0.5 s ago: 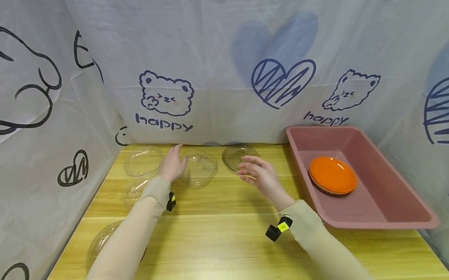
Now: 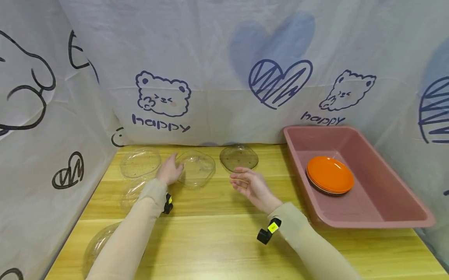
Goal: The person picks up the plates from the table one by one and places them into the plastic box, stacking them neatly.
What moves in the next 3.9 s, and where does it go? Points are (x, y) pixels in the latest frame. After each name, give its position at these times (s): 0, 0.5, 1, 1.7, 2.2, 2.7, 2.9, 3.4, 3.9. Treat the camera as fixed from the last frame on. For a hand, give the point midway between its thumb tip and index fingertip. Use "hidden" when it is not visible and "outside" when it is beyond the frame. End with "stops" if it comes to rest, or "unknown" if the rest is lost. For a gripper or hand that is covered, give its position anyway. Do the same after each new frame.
clear square plate: (193, 169) (195, 171) (197, 173) (199, 173) (202, 175) (205, 178) (208, 178) (218, 177) (232, 174)
left hand: (181, 156) (181, 161) (182, 164) (182, 168) (187, 169) (188, 167) (190, 167) (200, 163) (212, 162)
right hand: (234, 170) (233, 173) (233, 175) (234, 178) (238, 178) (243, 179) (243, 180) (245, 177) (250, 172)

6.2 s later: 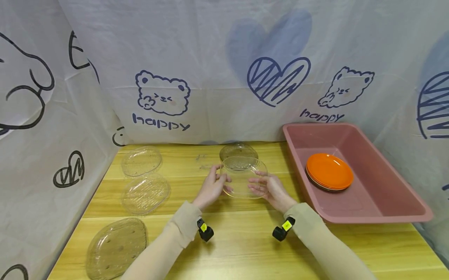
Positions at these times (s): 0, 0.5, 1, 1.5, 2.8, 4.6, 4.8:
clear square plate: (244, 177) (246, 178) (248, 173) (257, 162) (313, 141) (335, 153) (334, 156)
left hand: (223, 167) (223, 166) (223, 160) (226, 155) (271, 158) (312, 200) (311, 201)
right hand: (254, 174) (256, 174) (259, 170) (269, 161) (319, 140) (341, 150) (341, 154)

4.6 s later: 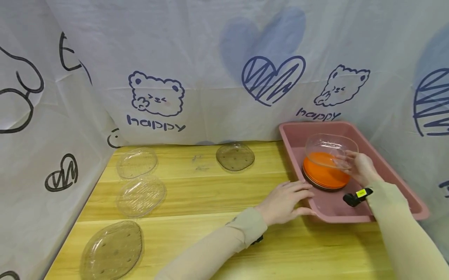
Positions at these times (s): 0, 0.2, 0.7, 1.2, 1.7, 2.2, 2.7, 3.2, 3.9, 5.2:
clear square plate: (332, 152) (331, 155) (330, 159) (329, 162) stops
right hand: (338, 149) (338, 153) (335, 156) (335, 159) (339, 160) (344, 162) (343, 165) (342, 165) (344, 158) (279, 143)

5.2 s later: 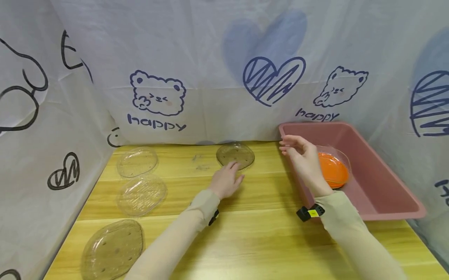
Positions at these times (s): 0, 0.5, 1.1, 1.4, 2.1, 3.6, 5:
small smoky brown translucent plate: (235, 156) (235, 156) (235, 156) (235, 156) (230, 161) (226, 177) (225, 177)
left hand: (240, 168) (238, 167) (234, 169) (233, 170) (225, 173) (211, 171) (208, 171)
right hand: (279, 142) (260, 158) (253, 168) (252, 171) (249, 173) stops

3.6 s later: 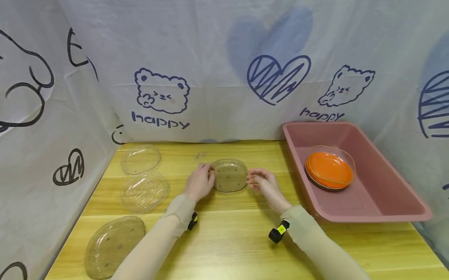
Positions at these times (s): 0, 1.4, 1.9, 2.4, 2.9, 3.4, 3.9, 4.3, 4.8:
small smoky brown translucent plate: (229, 176) (228, 176) (228, 176) (227, 177) (226, 179) (225, 179) (228, 175) (232, 173) (239, 175)

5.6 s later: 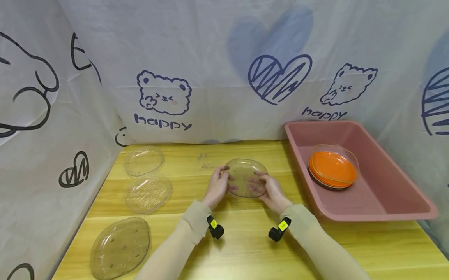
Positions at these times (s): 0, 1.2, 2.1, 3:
small smoky brown translucent plate: (246, 178) (248, 176) (256, 164) (273, 155)
left hand: (227, 167) (220, 163) (222, 159) (234, 158)
right hand: (254, 173) (256, 170) (265, 161) (284, 152)

